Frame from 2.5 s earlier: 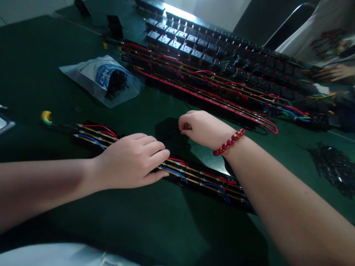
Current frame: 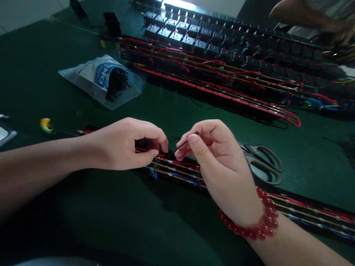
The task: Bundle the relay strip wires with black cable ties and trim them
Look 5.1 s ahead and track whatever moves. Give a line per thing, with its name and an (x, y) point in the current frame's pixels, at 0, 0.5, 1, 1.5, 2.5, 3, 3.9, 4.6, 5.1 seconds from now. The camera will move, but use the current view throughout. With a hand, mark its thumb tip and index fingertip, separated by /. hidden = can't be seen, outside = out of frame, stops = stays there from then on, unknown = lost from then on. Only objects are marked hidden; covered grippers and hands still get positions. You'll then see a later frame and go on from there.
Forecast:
black cable tie: (186, 142) (168, 156) (158, 172) (155, 174) (166, 152) (166, 152) (168, 155) stops
left hand: (156, 148)/(164, 152) (152, 150)/(164, 154) (153, 150)/(168, 148) (155, 150)/(171, 142) (157, 145)/(161, 151) (158, 147)/(161, 152) (160, 149)/(165, 153) (160, 149)/(164, 156) (161, 151)/(165, 157)
right hand: (186, 133)/(188, 136) (169, 150)/(167, 154) (160, 171)/(156, 181) (160, 171)/(156, 183) (173, 154)/(168, 154) (172, 153)/(169, 153) (172, 157)/(172, 159) (173, 153)/(173, 160) (172, 152)/(173, 158)

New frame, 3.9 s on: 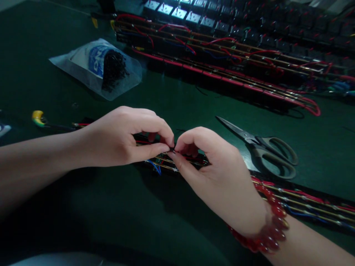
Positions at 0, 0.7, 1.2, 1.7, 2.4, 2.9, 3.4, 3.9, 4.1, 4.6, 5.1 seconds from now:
black cable tie: (172, 149) (172, 148) (173, 148) (174, 147) (171, 146) (169, 138) (166, 138) (169, 134) (169, 136) (171, 137) (170, 134)
left hand: (164, 143)/(169, 147) (164, 143)/(168, 150) (165, 145)/(169, 152) (164, 144)/(166, 152) (162, 144)/(164, 150) (163, 139)/(163, 143) (163, 133)/(165, 141) (162, 138)/(164, 141) (164, 139)/(162, 143) (164, 143)/(163, 148) (165, 140)/(162, 145)
right hand: (177, 151)/(177, 154) (178, 148)/(178, 155) (177, 146)/(178, 153) (176, 145)/(182, 153) (177, 143)/(185, 149) (182, 145)/(177, 147) (184, 147)/(177, 149) (190, 152)/(182, 163) (190, 150)/(184, 167) (194, 148)/(187, 169) (215, 130)/(206, 122)

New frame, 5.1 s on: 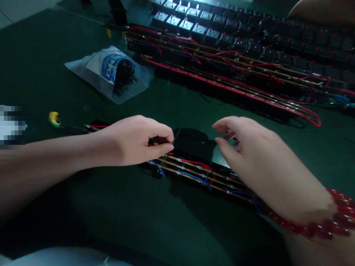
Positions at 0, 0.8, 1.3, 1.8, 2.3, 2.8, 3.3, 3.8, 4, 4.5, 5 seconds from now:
black cable tie: (198, 140) (198, 141) (204, 137) (179, 144) (183, 145) (185, 144) (188, 149) (174, 148) (177, 151) (179, 157) (185, 153)
left hand: (169, 144)/(167, 149) (168, 144)/(166, 150) (168, 145)/(166, 149) (168, 142)/(179, 136) (170, 143)/(171, 147) (170, 143)/(169, 150) (169, 144)/(166, 151) (167, 144)/(161, 149) (167, 147)/(159, 148) (158, 160)/(165, 166) (161, 163)/(162, 162)
right hand: (217, 137)/(209, 129) (203, 136)/(198, 141) (212, 132)/(205, 134) (190, 151)/(183, 150) (190, 146)/(186, 145) (194, 141)/(187, 141) (193, 142)/(187, 143) (183, 150)/(172, 151) (183, 150)/(177, 151) (183, 152)/(179, 152) (193, 146)/(183, 152)

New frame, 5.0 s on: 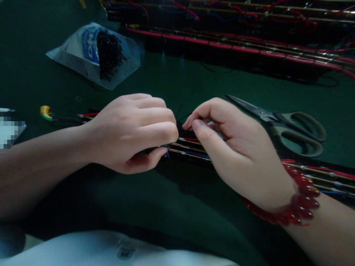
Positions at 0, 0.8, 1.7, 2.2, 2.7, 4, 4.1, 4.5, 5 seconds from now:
black cable tie: (187, 129) (201, 129) (199, 129) (184, 131) (180, 135) (179, 135) (178, 136) (169, 154) (173, 145)
left hand: (163, 145)/(165, 144) (164, 152)/(169, 136) (160, 151)/(170, 135) (163, 151)/(173, 135) (159, 150)/(171, 135) (155, 144)/(167, 138) (157, 145)/(167, 138) (164, 151)/(169, 137) (172, 150)/(170, 135)
right hand: (197, 122)/(186, 130) (207, 124)/(190, 139) (204, 119)/(195, 134) (190, 126)/(189, 133) (188, 132)/(183, 136) (186, 135)/(180, 139) (186, 135)/(180, 140) (184, 136)/(180, 141) (180, 138)/(176, 143)

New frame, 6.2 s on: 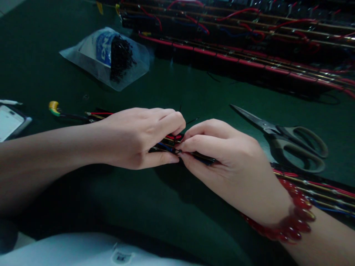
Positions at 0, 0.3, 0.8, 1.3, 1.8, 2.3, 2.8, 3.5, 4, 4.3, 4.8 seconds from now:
black cable tie: (177, 151) (178, 150) (176, 150) (176, 152) (178, 152) (178, 153) (180, 150) (182, 146) stops
left hand: (173, 151)/(171, 139) (174, 149)/(172, 139) (173, 148)/(171, 138) (173, 149)/(169, 139) (176, 152)/(170, 139) (170, 149)/(168, 141) (172, 154)/(170, 142) (175, 154)/(172, 144) (173, 143)/(170, 141) (177, 146)/(172, 140) (175, 149)/(171, 140)
right hand: (186, 146)/(181, 158) (186, 149)/(180, 156) (182, 146)/(179, 156) (183, 149)/(180, 156) (186, 147)/(178, 155) (186, 147)/(179, 154) (189, 145)/(180, 152) (189, 140)/(184, 150) (195, 137)/(190, 150) (191, 138)/(188, 149) (191, 138)/(186, 150)

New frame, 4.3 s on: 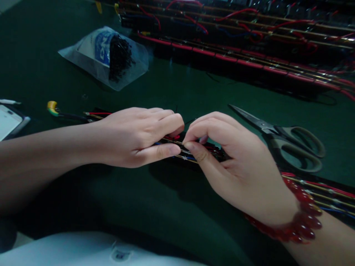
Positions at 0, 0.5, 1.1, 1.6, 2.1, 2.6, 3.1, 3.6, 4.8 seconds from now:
black cable tie: (183, 144) (182, 144) (185, 141) (185, 139) (177, 143) (172, 151) (168, 153) (167, 159) (163, 162)
left hand: (176, 146)/(171, 140) (174, 148)/(170, 140) (175, 144)/(170, 138) (173, 146)/(174, 138) (165, 145)/(167, 138) (164, 152)/(167, 153) (160, 158)/(166, 159) (156, 166)/(161, 172) (150, 172)/(156, 179)
right hand: (190, 137)/(187, 149) (191, 137)/(186, 149) (192, 135)/(190, 144) (189, 135)/(186, 142) (188, 139)/(180, 147) (180, 147)/(178, 146) (174, 155)/(169, 153) (168, 156)/(169, 153) (171, 156)/(171, 151)

